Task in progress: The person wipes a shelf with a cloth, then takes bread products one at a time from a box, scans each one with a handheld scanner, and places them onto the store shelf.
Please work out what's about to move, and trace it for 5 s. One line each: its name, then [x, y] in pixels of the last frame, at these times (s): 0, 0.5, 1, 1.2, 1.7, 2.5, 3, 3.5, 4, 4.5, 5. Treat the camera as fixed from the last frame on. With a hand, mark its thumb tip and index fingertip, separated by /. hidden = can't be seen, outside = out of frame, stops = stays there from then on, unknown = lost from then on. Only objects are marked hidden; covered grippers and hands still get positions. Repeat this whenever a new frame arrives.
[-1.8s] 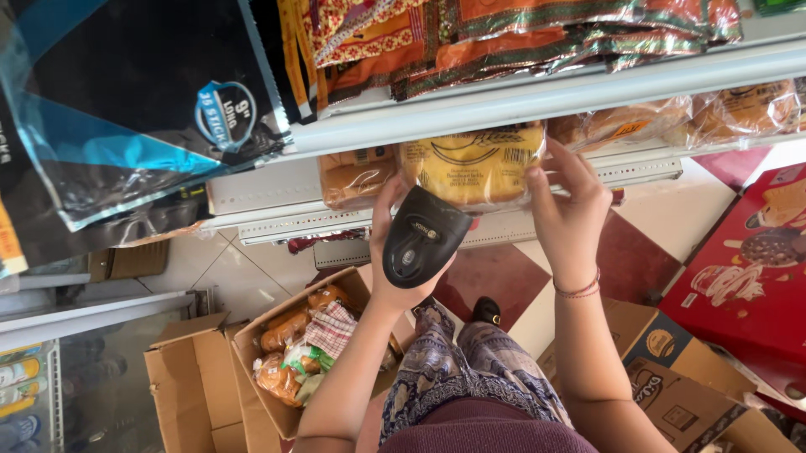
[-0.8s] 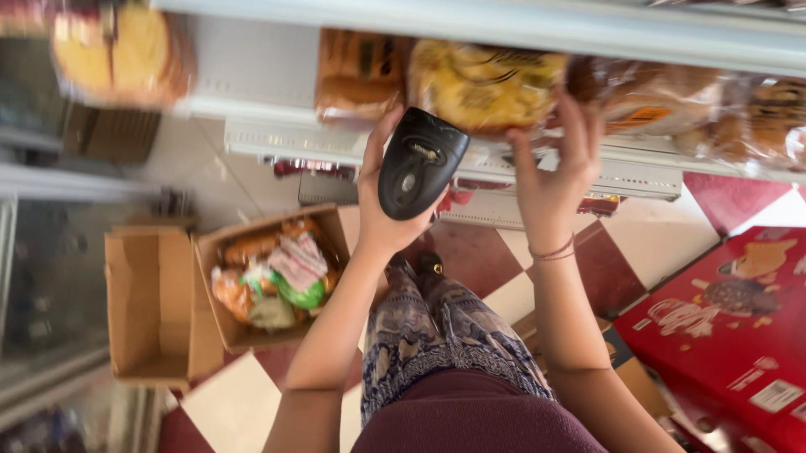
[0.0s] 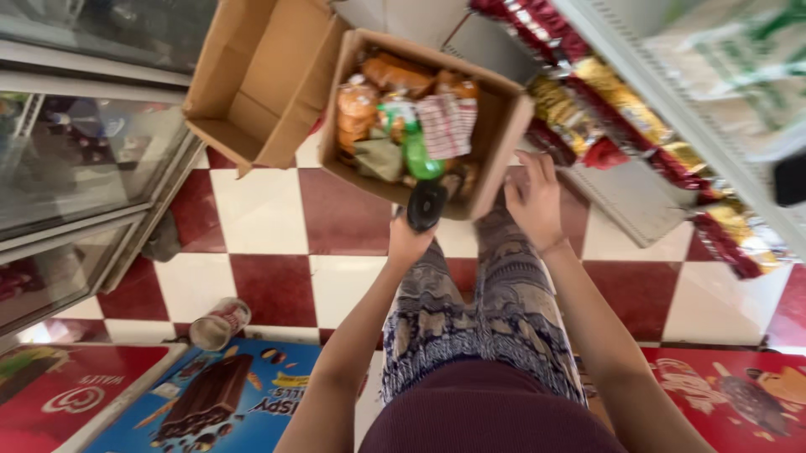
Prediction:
black handheld barcode scanner: [426, 204] [360, 146] [359, 145] [355, 147] [338, 154] [321, 190] [500, 268] [530, 276] [473, 216] [589, 270] [704, 314]
long clear pack of Creamball buns: [356, 113] [356, 113] [378, 112] [375, 112] [387, 113] [459, 158] [561, 156] [593, 172] [571, 216] [652, 282] outside
left hand: [436, 218]/[425, 208] [377, 158]/[371, 156] [376, 156]/[372, 156] [373, 158]/[370, 158] [357, 164]/[353, 154] [359, 223]/[357, 136] [522, 291]/[509, 265] [547, 302]/[533, 279] [495, 262]/[507, 208] [585, 316]/[613, 270] [696, 353]/[707, 335]
right hand: [511, 178]/[516, 153] [394, 118]/[391, 84] [388, 96]/[391, 100] [381, 103]/[388, 103] [436, 104]/[435, 104] [549, 178]/[536, 142] [632, 210]/[661, 146] [665, 241]/[715, 166] [598, 321]/[661, 234] [617, 373]/[659, 292] [765, 367]/[765, 319]

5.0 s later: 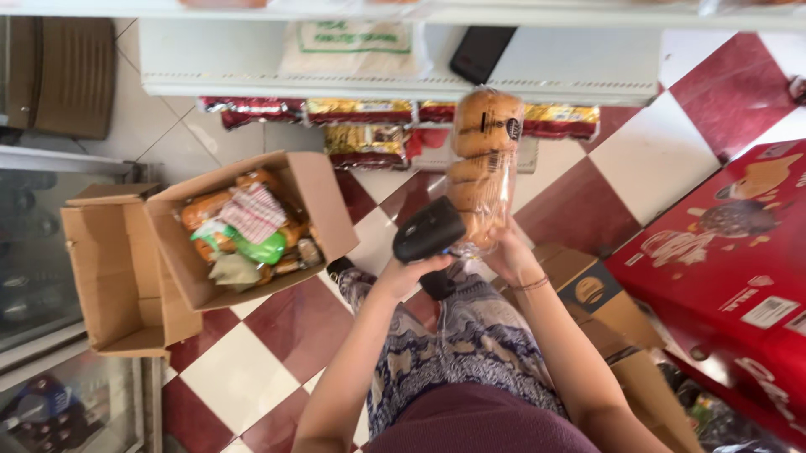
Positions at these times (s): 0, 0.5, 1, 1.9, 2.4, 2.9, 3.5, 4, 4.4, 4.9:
black handheld barcode scanner: [428, 232] [502, 173] [508, 151] [385, 221] [239, 311] [229, 291] [238, 267] [228, 262] [224, 261] [254, 243]
long clear pack of Creamball buns: [484, 170] [546, 122] [550, 106] [562, 96] stops
red and white checked cloth: [254, 211] [254, 211] [254, 211] [254, 211] [254, 211] [260, 242] [218, 255] [176, 272] [170, 262] [143, 252]
Breadmart Cokelat bread pack: [226, 201] [226, 201] [226, 201] [226, 201] [226, 201] [226, 201] [234, 221] [240, 222] [223, 213] [171, 193]
left hand: [449, 263]/[449, 243] [520, 195]/[517, 180] [528, 170]/[521, 159] [408, 233]/[405, 222] [257, 309]/[256, 306] [246, 291]/[245, 290] [249, 265]/[243, 269] [242, 262]/[230, 263] [242, 263]/[226, 262] [259, 254]/[250, 237]
right hand: [490, 234]/[483, 195] [544, 172]/[550, 138] [555, 141]/[556, 131] [500, 155]/[485, 159] [290, 245]/[290, 237] [265, 243]/[272, 209] [268, 229]/[251, 217] [254, 217]/[255, 217] [250, 221]/[250, 221] [171, 203]/[176, 202]

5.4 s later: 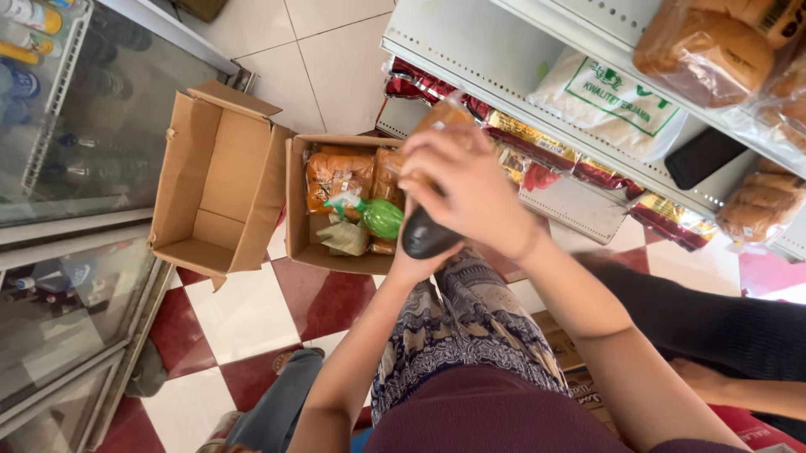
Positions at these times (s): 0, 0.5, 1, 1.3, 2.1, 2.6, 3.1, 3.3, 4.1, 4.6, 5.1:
black handheld barcode scanner: [428, 230] [402, 202] [477, 223] [473, 220] [527, 192] [589, 217] [634, 165] [656, 151] [586, 127] [395, 222] [350, 226]
Breadmart Cokelat bread pack: [443, 132] [460, 142] [553, 133] [556, 134] [606, 150] [716, 108] [736, 75] [737, 78] [740, 60] hidden hidden
left hand: [464, 244]/[423, 182] [444, 236]/[438, 174] [477, 250]/[474, 226] [482, 242]/[473, 226] [550, 245]/[549, 156] [600, 266]/[625, 149] [647, 215]/[656, 106] [667, 201]/[692, 80] [601, 175]/[597, 102] [413, 235]/[409, 234] [366, 238]/[347, 223]
right hand: [409, 186]/[418, 177] [568, 196]/[532, 152] [614, 200]/[626, 151] [611, 201]/[623, 154] [582, 267]/[610, 187] [660, 201]/[677, 153] [675, 165]/[697, 140] [681, 152]/[683, 141] [689, 133]/[662, 136] [459, 194]/[455, 193] [374, 224]/[375, 197]

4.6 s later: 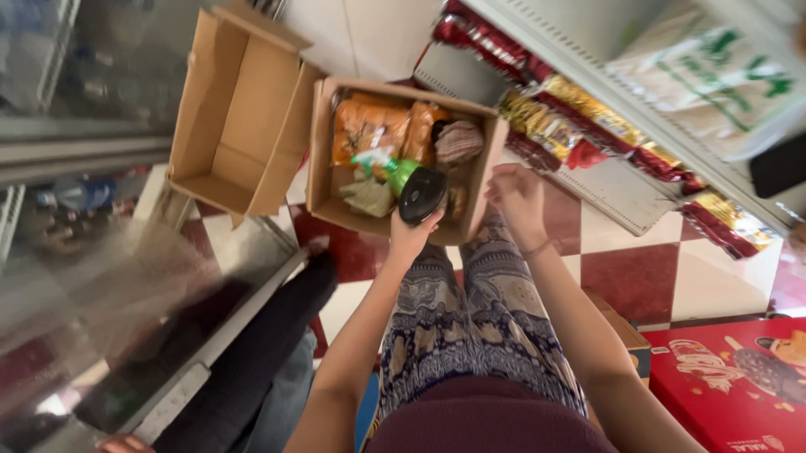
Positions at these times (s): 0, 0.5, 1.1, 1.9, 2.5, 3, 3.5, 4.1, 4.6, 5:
black handheld barcode scanner: [422, 195] [372, 190] [366, 184] [342, 197] [410, 197] [601, 264] [793, 341] outside outside [802, 269]
green spray bottle: [398, 174] [394, 175] [429, 174] [446, 157] stops
long clear pack of Creamball buns: hidden [371, 150] [371, 150] [369, 169] [511, 206] [718, 345] outside outside outside outside
left hand: [441, 212]/[436, 210] [387, 205]/[368, 187] [385, 195]/[375, 183] [364, 202]/[342, 196] [425, 216]/[427, 195] [609, 303]/[610, 270] [801, 376]/[795, 343] outside outside outside/[799, 271]
right hand: [499, 173]/[494, 171] [398, 191]/[401, 162] [437, 165]/[463, 150] [388, 169]/[393, 171] [581, 213]/[577, 199] [743, 358]/[763, 309] outside outside outside outside

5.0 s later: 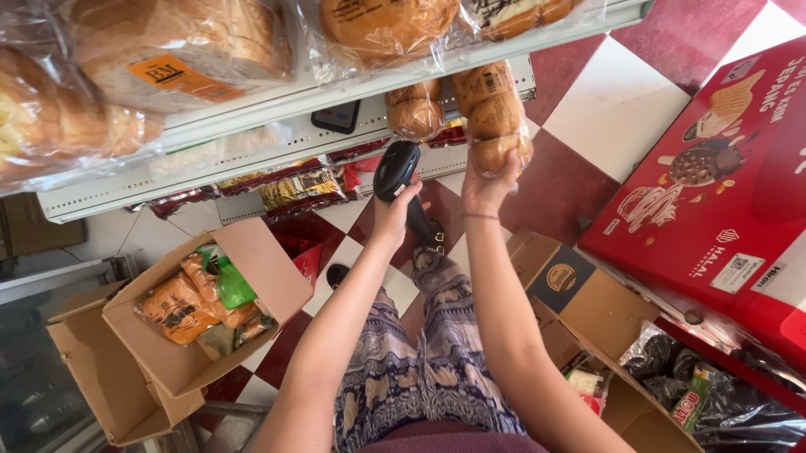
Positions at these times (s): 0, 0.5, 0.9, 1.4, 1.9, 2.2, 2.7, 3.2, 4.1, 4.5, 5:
black handheld barcode scanner: [397, 171] [412, 146] [418, 151] [420, 157] [422, 155] [422, 157] [336, 237] [259, 338] [222, 334] [252, 322] [246, 323]
long clear pack of Creamball buns: [491, 113] [482, 101] [479, 105] [478, 97] [469, 97] [465, 98] [428, 143] stops
BM Lima Rasa bread pack: [205, 286] [205, 286] [205, 286] [205, 286] [205, 286] [205, 286] [205, 286] [205, 286] [205, 286] [228, 295] [217, 302]
left hand: [418, 185]/[411, 168] [435, 164]/[426, 147] [441, 169]/[432, 152] [442, 175]/[435, 159] [445, 175]/[437, 169] [445, 177]/[437, 174] [356, 246]/[355, 239] [276, 335]/[278, 335] [233, 337]/[229, 337] [257, 334]/[250, 328] [253, 337]/[253, 330]
right hand: [515, 152]/[511, 134] [504, 152]/[503, 136] [486, 154]/[496, 143] [486, 140]/[496, 127] [477, 131]/[486, 116] [482, 135]/[491, 125] [418, 204]/[420, 194] [311, 279]/[309, 269] [282, 325]/[283, 325] [281, 311]/[281, 316] [271, 318]/[272, 322]

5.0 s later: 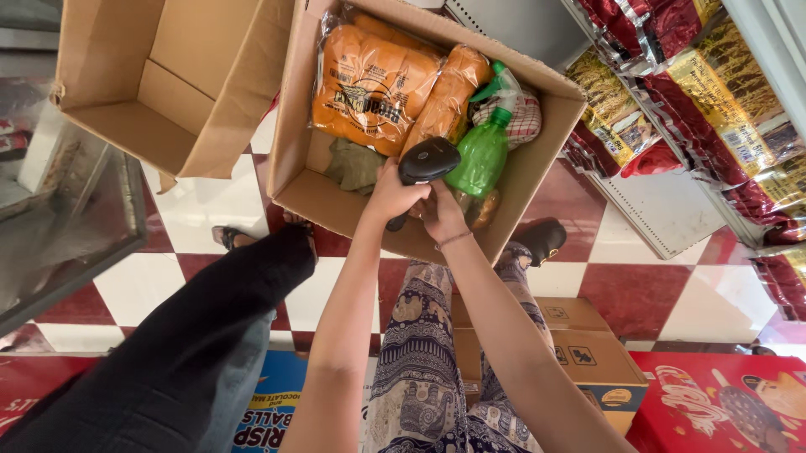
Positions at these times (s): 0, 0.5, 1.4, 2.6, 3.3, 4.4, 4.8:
black handheld barcode scanner: [427, 162] [400, 210] [583, 275] outside outside hidden hidden
BM Lima Rasa bread pack: [445, 107] [444, 180] outside outside outside hidden hidden
left hand: [426, 192]/[420, 175] [402, 249]/[409, 218] [587, 357]/[647, 239] outside outside unknown
right hand: [432, 175]/[423, 176] [444, 224]/[417, 219] outside outside outside unknown

